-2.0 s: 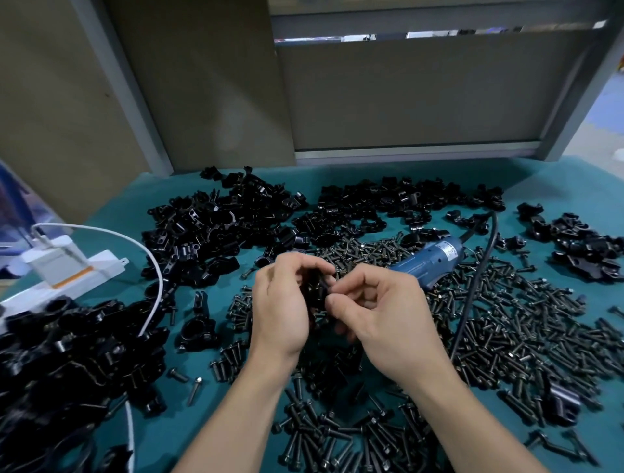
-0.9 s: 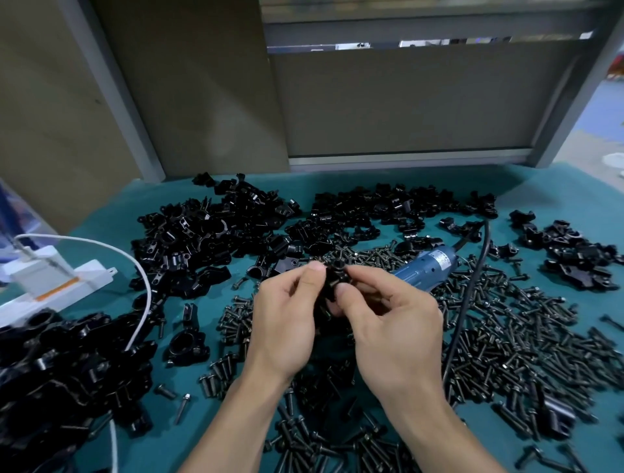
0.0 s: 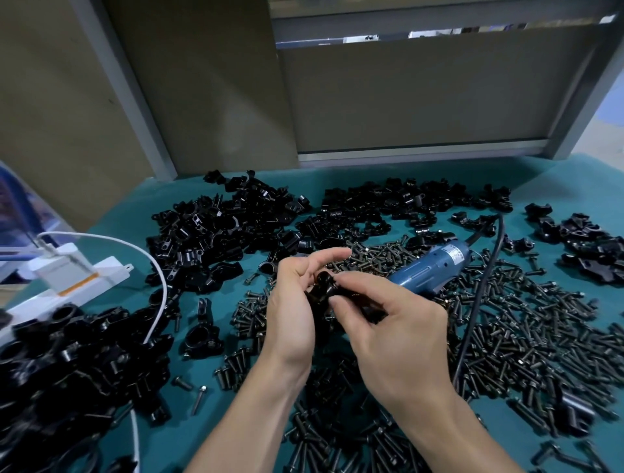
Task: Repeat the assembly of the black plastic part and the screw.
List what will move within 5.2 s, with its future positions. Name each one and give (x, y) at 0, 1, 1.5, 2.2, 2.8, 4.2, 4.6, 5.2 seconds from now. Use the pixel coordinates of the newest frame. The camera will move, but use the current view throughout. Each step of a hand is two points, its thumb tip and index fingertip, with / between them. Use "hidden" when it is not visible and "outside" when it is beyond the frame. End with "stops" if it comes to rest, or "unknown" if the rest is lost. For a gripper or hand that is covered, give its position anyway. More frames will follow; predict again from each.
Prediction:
black plastic clamp: (324, 293) (324, 300) (336, 291) (345, 282) (343, 284) (335, 298) stops
dark metal screw: hidden hidden hidden (362, 279) (356, 285) (348, 293) (352, 295) (346, 302)
left hand: (302, 259)/(351, 253) (311, 266)/(351, 278) (342, 273)/(339, 274) (348, 278)/(354, 251) (359, 299)/(356, 264) (362, 320)/(347, 277) (365, 327)/(349, 276) (331, 319)/(361, 294)
right hand: (333, 303)/(334, 271) (336, 294)/(328, 268) (351, 285)/(351, 268) (359, 281)/(360, 273) (365, 282)/(365, 287) (350, 297)/(348, 295) (348, 307)/(342, 280) (347, 311)/(329, 281)

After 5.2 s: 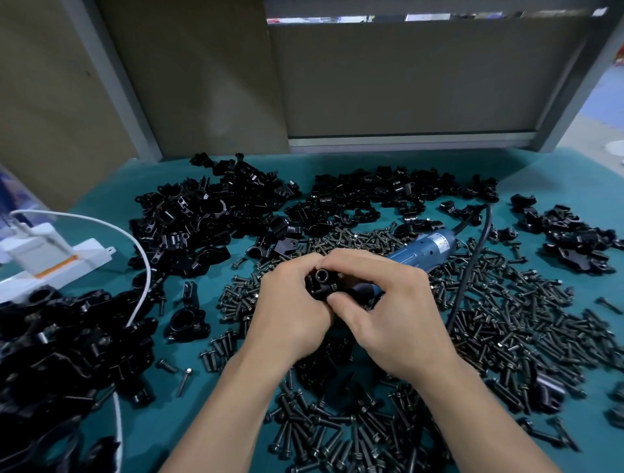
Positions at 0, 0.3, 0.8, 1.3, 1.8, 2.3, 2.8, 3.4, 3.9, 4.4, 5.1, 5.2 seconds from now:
left hand: (318, 303)/(349, 278) (322, 304)/(359, 264) (345, 303)/(364, 256) (349, 299)/(346, 276) (363, 307)/(360, 292) (346, 309)/(347, 294) (328, 295)/(349, 283) (343, 296)/(345, 283) (341, 307)/(355, 275) (357, 297)/(346, 272) (356, 296)/(359, 274) (355, 296)/(360, 272)
right hand: (335, 295)/(317, 264) (333, 294)/(316, 264) (341, 286)/(319, 260) (338, 280)/(336, 268) (342, 282)/(339, 273) (336, 290)/(334, 283) (335, 282)/(336, 301) (336, 286)/(338, 286) (337, 274)/(341, 302) (348, 269)/(367, 303) (346, 274)/(346, 285) (344, 273)/(345, 295)

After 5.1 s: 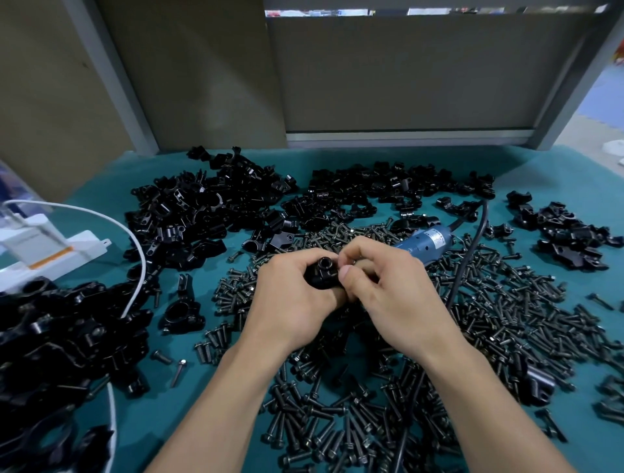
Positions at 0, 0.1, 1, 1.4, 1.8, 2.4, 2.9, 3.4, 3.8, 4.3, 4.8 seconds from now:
black plastic clamp: (322, 273) (319, 271) (315, 269) (310, 273) (318, 267) (326, 264) (318, 267) (320, 272) (318, 273) (322, 270) (308, 265)
dark metal screw: (336, 270) hidden hidden hidden (341, 265) (347, 260) (338, 267) (339, 267) (336, 273) (328, 267) (321, 262)
left hand: (350, 290)/(353, 268) (349, 290)/(354, 265) (332, 290)/(342, 278) (325, 287)/(338, 277) (337, 286)/(334, 242) (349, 267)/(354, 242) (346, 285)/(345, 261) (345, 290)/(354, 254) (346, 283)/(350, 263) (349, 286)/(350, 266) (333, 279)/(332, 257)
right hand: (341, 267)/(340, 278) (338, 267)/(339, 288) (328, 257)/(341, 293) (323, 274)/(329, 290) (347, 250)/(356, 289) (360, 244)/(362, 279) (343, 263)/(342, 284) (343, 260)/(374, 294) (337, 273)/(340, 277) (340, 251)/(346, 284) (364, 238)/(373, 290)

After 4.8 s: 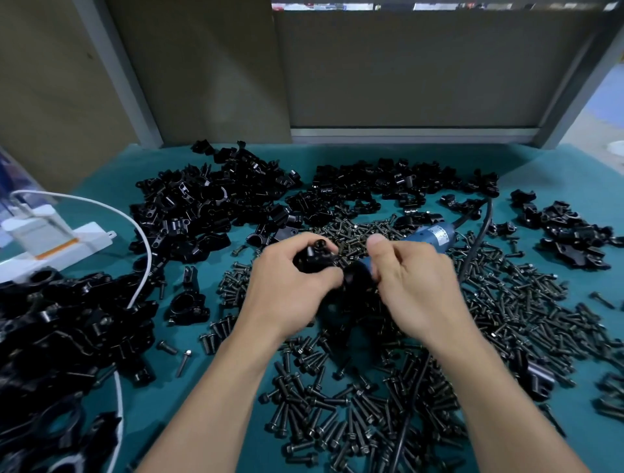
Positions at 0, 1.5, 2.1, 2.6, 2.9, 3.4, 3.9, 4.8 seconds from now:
black plastic clamp: (314, 258) (295, 256) (312, 266) (311, 265) (308, 265) (306, 267) (308, 267) (327, 266)
blue electric screwdriver: (412, 241) (462, 203) (446, 180) (442, 189) (440, 186) (439, 187) (433, 190) (447, 206)
left hand: (339, 273)/(338, 251) (322, 268)/(325, 253) (329, 284)/(333, 273) (333, 279)/(333, 271) (331, 280)/(334, 264) (328, 281)/(332, 263) (329, 280)/(332, 265) (345, 284)/(339, 281)
right hand: (371, 233)/(378, 284) (418, 219)/(432, 202) (401, 173)/(421, 164) (400, 180)/(425, 163) (391, 183)/(420, 168) (385, 186)/(414, 171) (384, 189)/(411, 175) (428, 184)/(429, 176)

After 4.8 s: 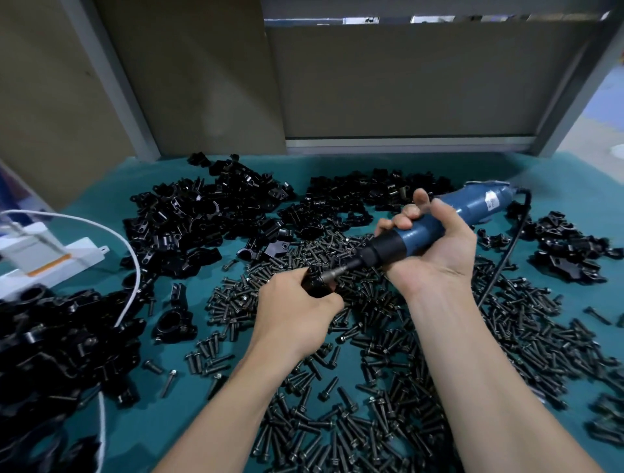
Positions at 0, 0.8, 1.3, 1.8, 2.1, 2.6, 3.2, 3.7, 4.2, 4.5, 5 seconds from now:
black plastic clamp: (316, 283) (262, 266) (250, 258) (268, 263) (268, 265) (265, 265) (294, 279) (309, 287) (312, 289) (301, 283) (308, 290)
blue electric screwdriver: (424, 231) (431, 231) (376, 255) (382, 259) stops
dark metal screw: hidden hidden hidden hidden hidden (335, 324) (366, 263) (339, 279) (335, 285) (332, 285) (338, 288)
left hand: (334, 301)/(327, 299) (283, 268)/(272, 293) (258, 239)/(277, 257) (291, 249)/(267, 258) (293, 252)/(273, 268) (283, 245)/(278, 266) (299, 256)/(306, 283) (295, 261)/(315, 274) (304, 266)/(302, 299) (321, 273)/(324, 291) (328, 284)/(312, 313)
right hand: (415, 201)/(416, 193) (444, 203)/(432, 207) (369, 246)/(400, 244) (362, 317)/(349, 319) (311, 375)/(332, 356) (341, 329)/(337, 328) (370, 271)/(366, 261) (344, 282)/(342, 269) (343, 279)/(340, 282) (344, 287)/(339, 289) (334, 292)/(337, 300)

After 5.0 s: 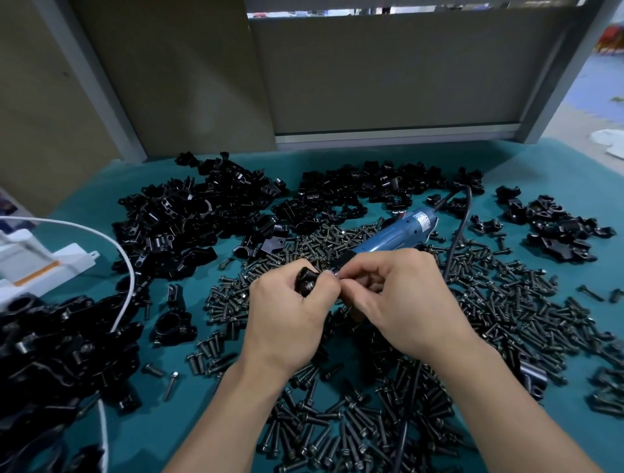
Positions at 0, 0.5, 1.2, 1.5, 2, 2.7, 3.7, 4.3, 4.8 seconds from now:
black plastic clamp: (307, 282) (306, 278) (306, 277) (299, 280) (306, 286) (259, 252) (285, 267) (306, 276) (317, 298)
blue electric screwdriver: (381, 243) (381, 243) (381, 243) (381, 243) (381, 243) (370, 242) (408, 235) (426, 246) (446, 252)
dark metal screw: (337, 278) hidden hidden hidden hidden hidden hidden (323, 271) (339, 290)
left hand: (328, 275)/(312, 305) (328, 255)/(316, 301) (322, 259)/(312, 301) (316, 258)/(310, 303) (330, 268)/(317, 292) (274, 246)/(265, 254) (301, 267)/(271, 294) (321, 282)/(299, 304) (330, 306)/(316, 315)
right hand: (334, 283)/(337, 291) (337, 265)/(334, 280) (333, 264)/(351, 301) (332, 269)/(336, 290) (333, 270)/(348, 305) (365, 232)/(383, 276) (395, 261)/(392, 231) (408, 223)/(413, 217) (432, 222)/(438, 221)

